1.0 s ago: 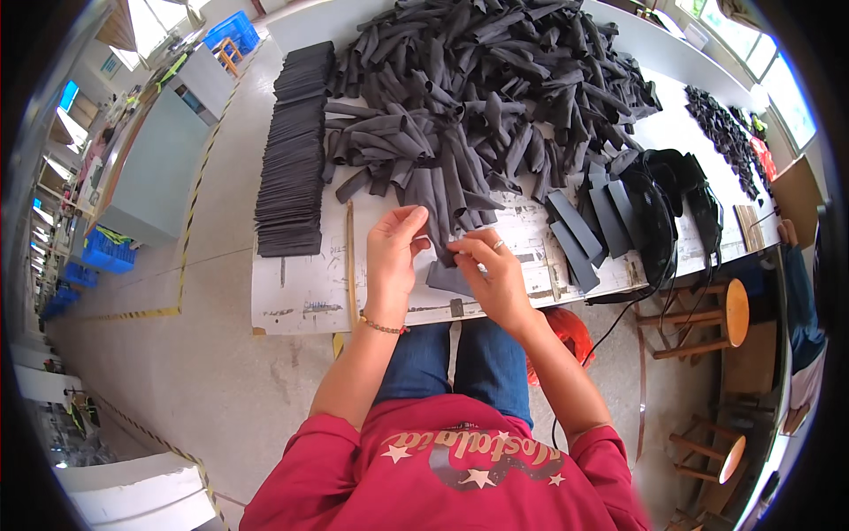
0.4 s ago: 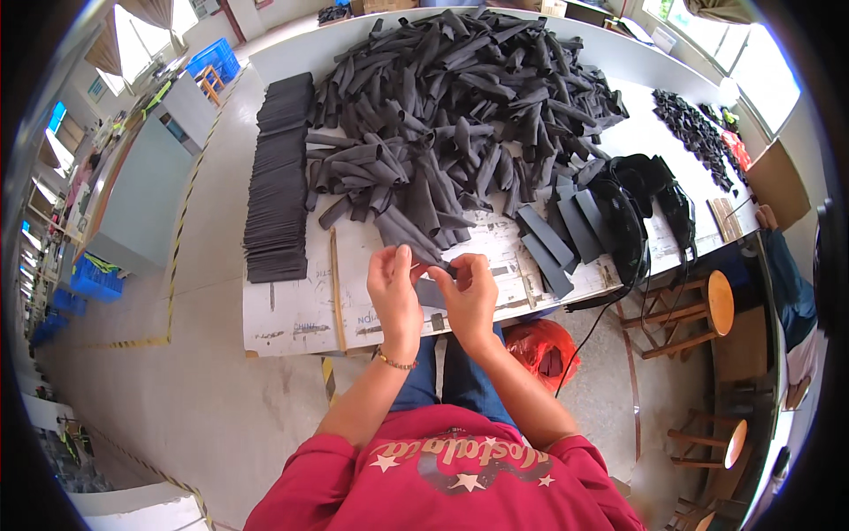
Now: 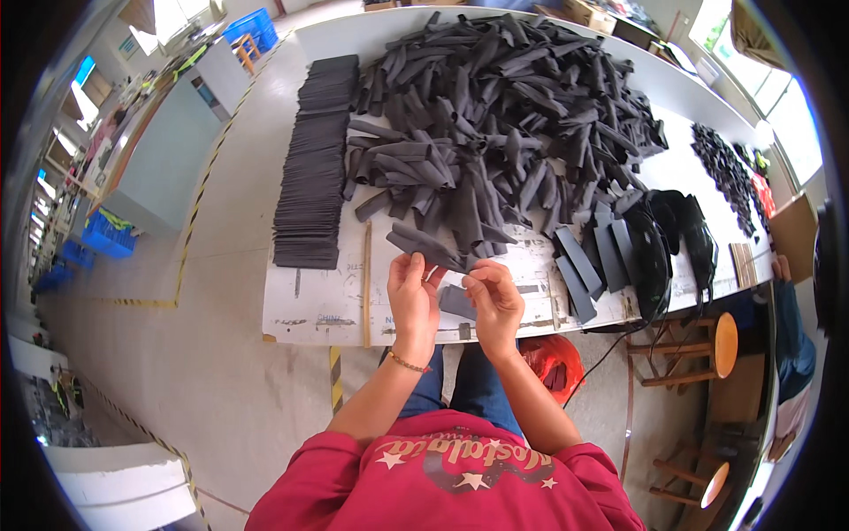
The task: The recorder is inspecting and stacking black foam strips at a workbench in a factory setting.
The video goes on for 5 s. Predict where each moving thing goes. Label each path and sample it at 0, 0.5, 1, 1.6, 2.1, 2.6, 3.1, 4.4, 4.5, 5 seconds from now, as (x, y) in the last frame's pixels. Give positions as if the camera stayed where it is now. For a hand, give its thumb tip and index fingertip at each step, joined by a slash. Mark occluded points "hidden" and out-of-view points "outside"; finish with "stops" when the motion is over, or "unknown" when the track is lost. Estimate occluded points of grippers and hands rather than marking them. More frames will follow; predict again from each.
dark gray fabric sleeve: (427, 248) (395, 246) (405, 239) (409, 247) (444, 257) (452, 257) (446, 258) (445, 262) (428, 256) (413, 251)
flat black foam strip: (578, 260) (578, 260) (578, 260) (578, 260) (579, 262) (579, 247) (546, 299) (495, 296) (486, 292) (457, 281)
left hand: (415, 254)/(416, 253) (383, 250)/(383, 247) (402, 243)/(410, 232) (423, 248)/(421, 246) (457, 255)/(456, 254) (463, 250)/(465, 248) (452, 246)/(459, 249) (473, 261)/(488, 254) (463, 256)/(478, 249) (448, 254)/(464, 248)
right hand: (468, 281)/(474, 278) (443, 260)/(452, 255) (456, 249)/(462, 252) (577, 253)/(582, 252) (568, 268)/(574, 260) (583, 250)/(587, 240) (524, 311)/(530, 271) (486, 306)/(499, 273) (489, 310)/(501, 282) (479, 311)/(490, 290)

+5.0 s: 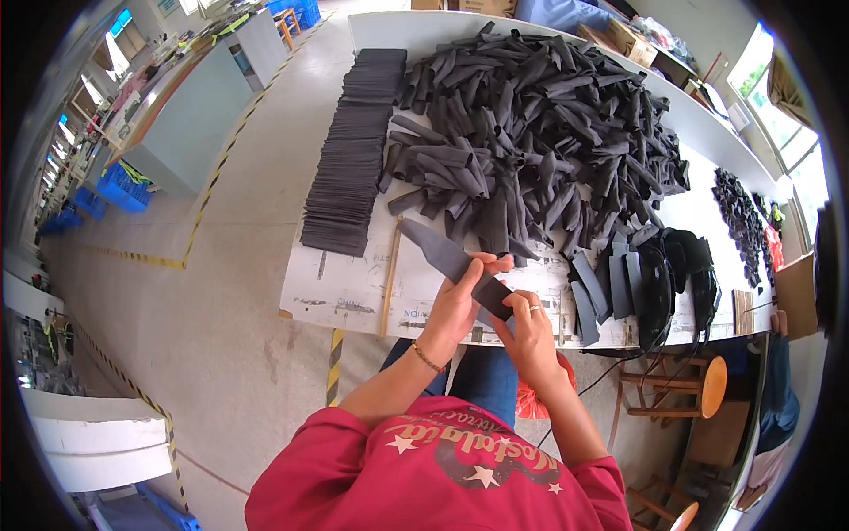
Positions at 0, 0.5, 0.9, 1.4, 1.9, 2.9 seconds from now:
left hand: (475, 259)/(490, 256) (473, 254)/(495, 255) (477, 260)/(498, 261) (476, 262)/(499, 261) (445, 236)/(465, 233) (437, 236)/(458, 232)

